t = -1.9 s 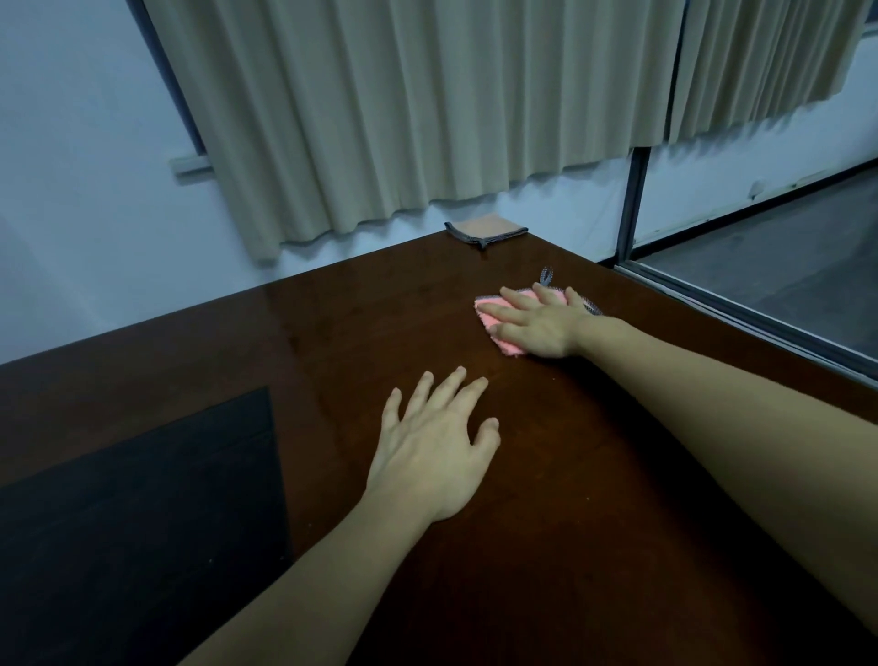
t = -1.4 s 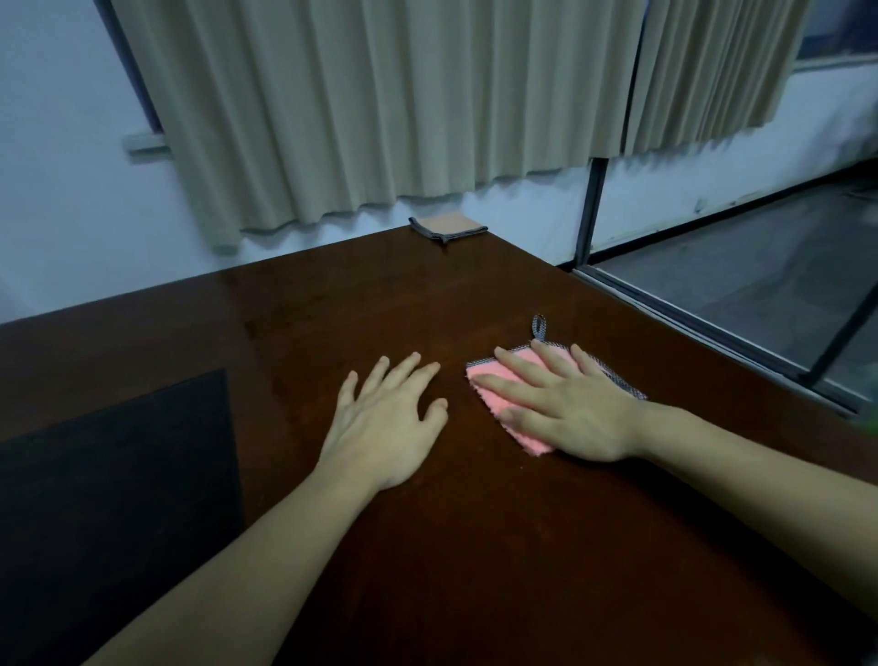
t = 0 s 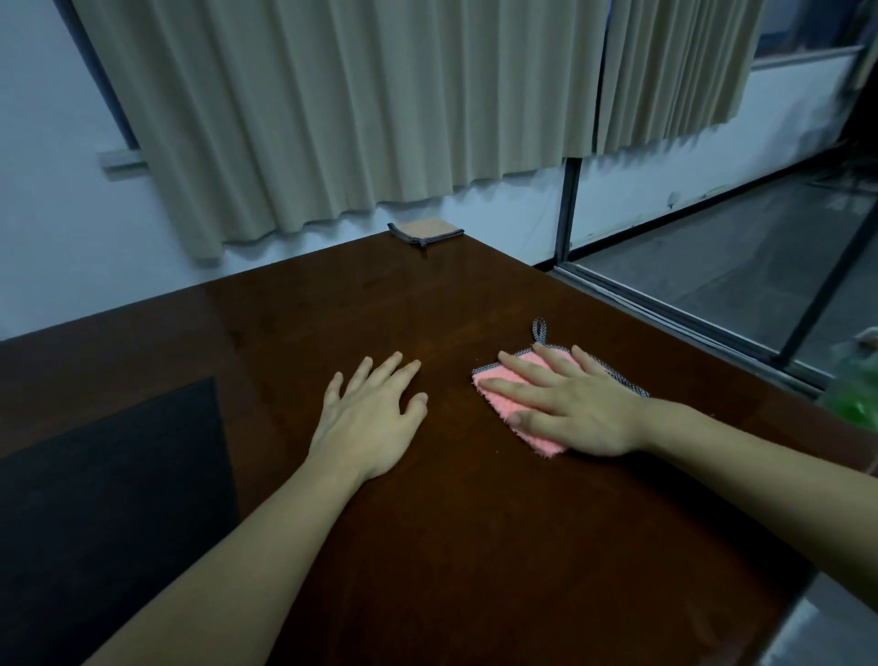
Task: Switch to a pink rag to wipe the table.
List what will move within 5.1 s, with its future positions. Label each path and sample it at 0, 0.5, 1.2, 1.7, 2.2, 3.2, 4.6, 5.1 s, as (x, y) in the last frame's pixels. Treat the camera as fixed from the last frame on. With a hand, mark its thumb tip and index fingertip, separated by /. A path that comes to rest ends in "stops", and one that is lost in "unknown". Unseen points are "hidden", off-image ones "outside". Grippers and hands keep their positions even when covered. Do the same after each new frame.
pink rag with checkered trim: (551, 393) (549, 357) (530, 301) (611, 341) (650, 384) (688, 467) (740, 404) (785, 493)
left hand: (424, 387)/(417, 354) (429, 387)/(422, 354) (471, 383)/(465, 349) (474, 383)/(464, 351) (515, 403)/(508, 369) (526, 408)/(522, 374) (555, 452)/(543, 403) (572, 457)/(560, 413)
right hand: (510, 412)/(481, 375) (506, 370)/(489, 339) (499, 311)/(485, 289) (570, 348)/(554, 321) (597, 390)/(577, 354) (627, 484)/(592, 427) (683, 409)/(661, 367) (741, 510)/(674, 440)

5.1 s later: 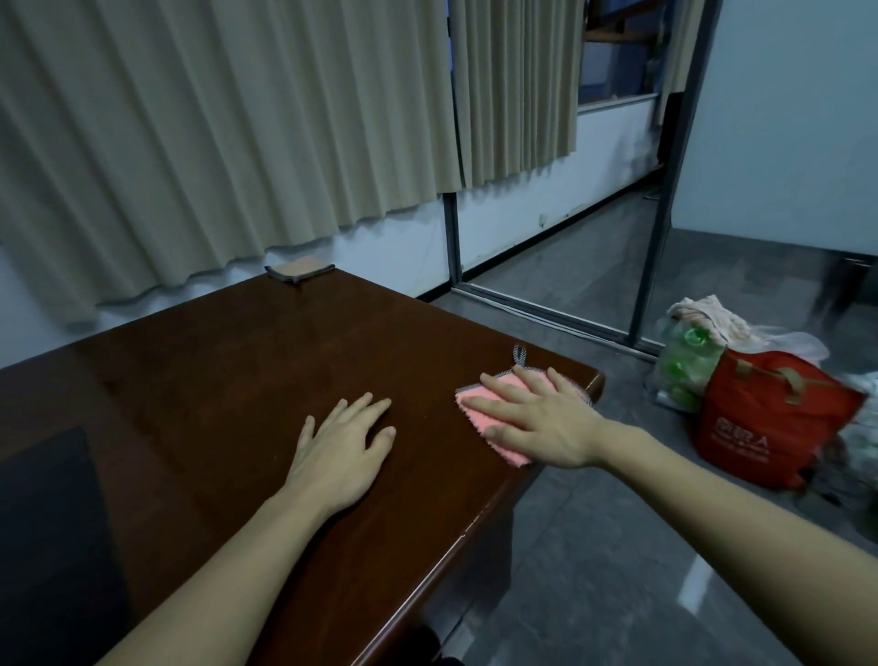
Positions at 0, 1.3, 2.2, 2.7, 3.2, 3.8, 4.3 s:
pink rag with checkered trim: (519, 411) (433, 366) (365, 354) (343, 433) (340, 373) (321, 418) (283, 510)
left hand: (391, 420)/(388, 392) (283, 430)/(283, 399) (250, 433)/(253, 406) (251, 434)/(252, 405) (247, 430)/(245, 399) (181, 479)/(182, 444) (177, 487)/(179, 452)
right hand: (486, 426)/(461, 394) (392, 380)/(386, 353) (328, 366)/(323, 345) (309, 460)/(282, 430) (298, 391)/(290, 365) (276, 439)/(261, 408) (235, 554)/(204, 510)

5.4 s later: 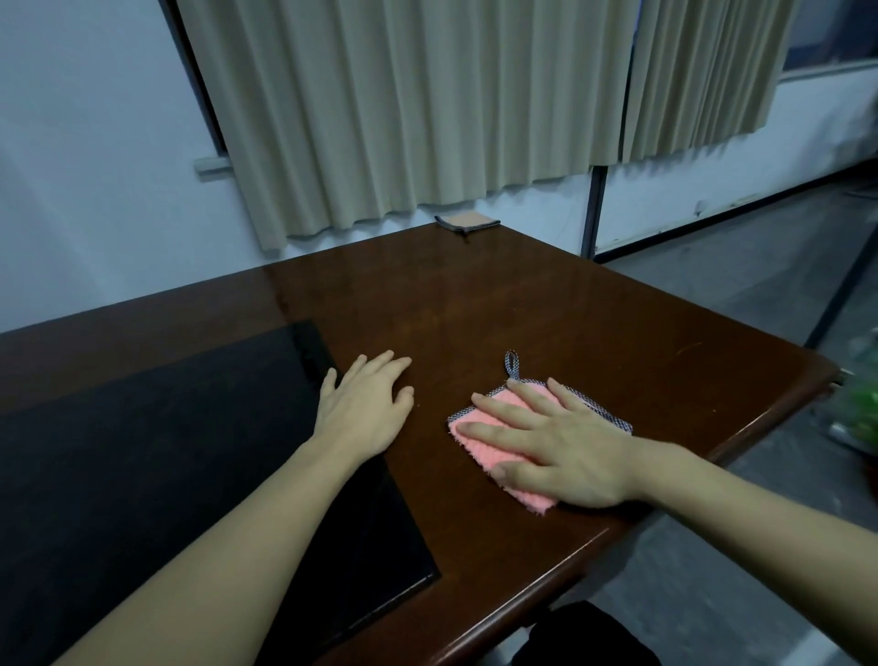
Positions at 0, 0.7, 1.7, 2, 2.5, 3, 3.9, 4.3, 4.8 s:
pink rag with checkered trim: (532, 437) (569, 433) (626, 483) (577, 386) (471, 453) (445, 344) (470, 387) (481, 552) (426, 395)
left hand: (410, 380)/(408, 351) (446, 389)/(438, 358) (434, 404)/(427, 370) (384, 404)/(378, 373) (350, 399)/(346, 371) (344, 399)/(345, 371) (346, 399)/(345, 373) (330, 398)/(329, 377) (273, 427)/(277, 395)
right hand: (493, 461)/(459, 417) (520, 455)/(489, 406) (579, 502)/(534, 448) (529, 396)/(511, 359) (426, 486)/(394, 438) (409, 356)/(400, 331) (426, 401)/(411, 367) (430, 602)/(383, 526) (381, 412)/(365, 377)

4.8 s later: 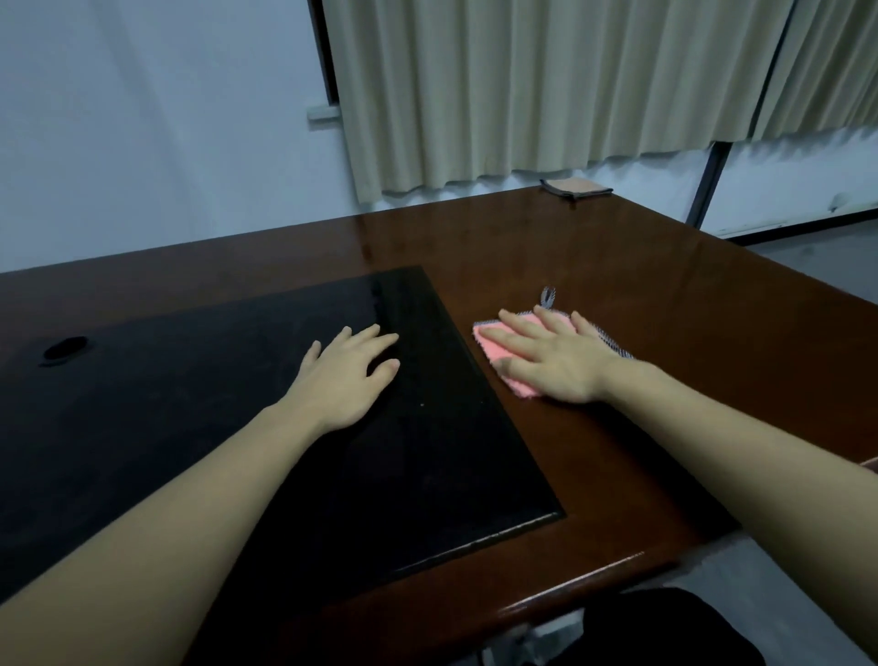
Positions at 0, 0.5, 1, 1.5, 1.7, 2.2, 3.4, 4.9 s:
pink rag with checkered trim: (543, 350) (500, 392) (479, 320) (455, 436) (454, 404) (455, 409) (430, 464) (383, 401)
left hand: (394, 356)/(395, 329) (395, 355)/(397, 329) (392, 356)/(395, 329) (362, 353)/(360, 325) (357, 375)/(356, 340) (348, 385)/(347, 351) (288, 395)/(294, 364) (416, 377)/(407, 337)
right hand: (497, 359)/(481, 325) (455, 414)/(432, 370) (442, 329)/(431, 300) (412, 469)/(377, 419) (411, 428)/(383, 384) (403, 429)/(383, 385) (378, 499)/(349, 442) (474, 368)/(457, 340)

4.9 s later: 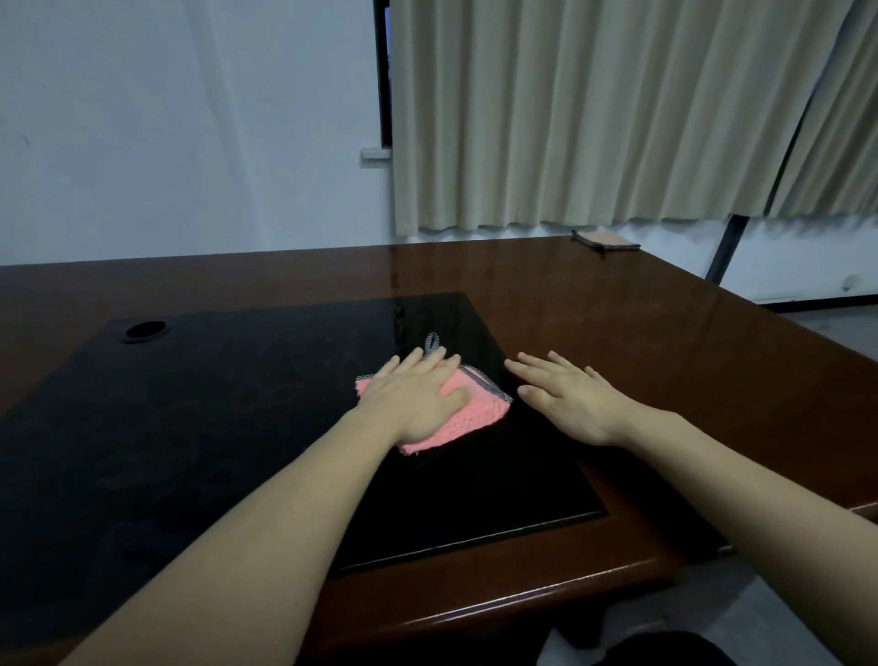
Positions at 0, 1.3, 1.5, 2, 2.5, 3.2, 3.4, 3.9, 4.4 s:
pink rag with checkered trim: (432, 405) (332, 447) (330, 403) (347, 449) (358, 457) (369, 528) (326, 429) (309, 435) (268, 381)
left hand: (466, 385)/(457, 350) (381, 462)/(395, 410) (373, 402)/(380, 364) (402, 451)/(405, 400) (409, 456)/(412, 404) (425, 542)/(436, 466) (375, 426)/(376, 384) (365, 436)/(367, 390) (311, 372)/(306, 344)
right hand: (520, 382)/(504, 357) (446, 379)/(432, 356) (448, 380)/(434, 356) (445, 378)/(432, 358) (447, 379)/(433, 358) (448, 379)/(434, 359) (448, 380)/(435, 359) (399, 366)/(394, 349) (376, 383)/(370, 361)

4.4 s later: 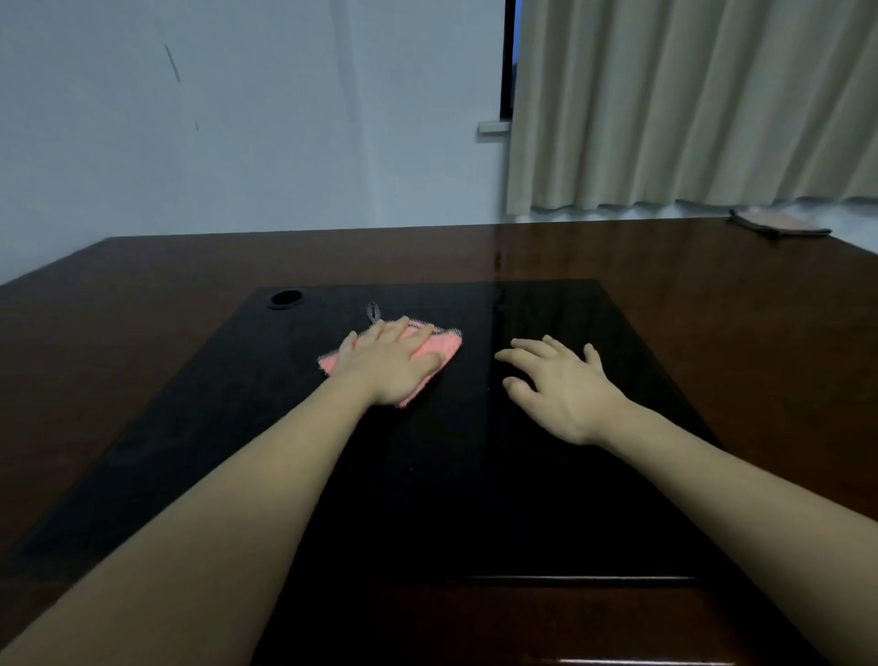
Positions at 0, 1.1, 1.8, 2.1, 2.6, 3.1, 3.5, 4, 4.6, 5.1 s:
pink rag with checkered trim: (392, 357) (373, 380) (364, 400) (382, 463) (327, 385) (315, 477) (308, 415) (320, 468) (321, 459) (279, 570)
left hand: (435, 353)/(429, 323) (422, 373)/(416, 340) (414, 391)/(404, 354) (447, 464)/(439, 407) (371, 375)/(368, 344) (376, 487)/(388, 421) (361, 410)/(364, 368) (384, 465)/(386, 405) (383, 454)/(380, 399) (353, 575)/(366, 483)
right hand: (505, 372)/(496, 347) (507, 373)/(496, 348) (501, 373)/(496, 350) (490, 382)/(488, 352) (493, 384)/(490, 353) (493, 379)/(487, 351) (497, 380)/(489, 352) (493, 381)/(488, 352) (495, 381)/(489, 352) (390, 407)/(384, 368)

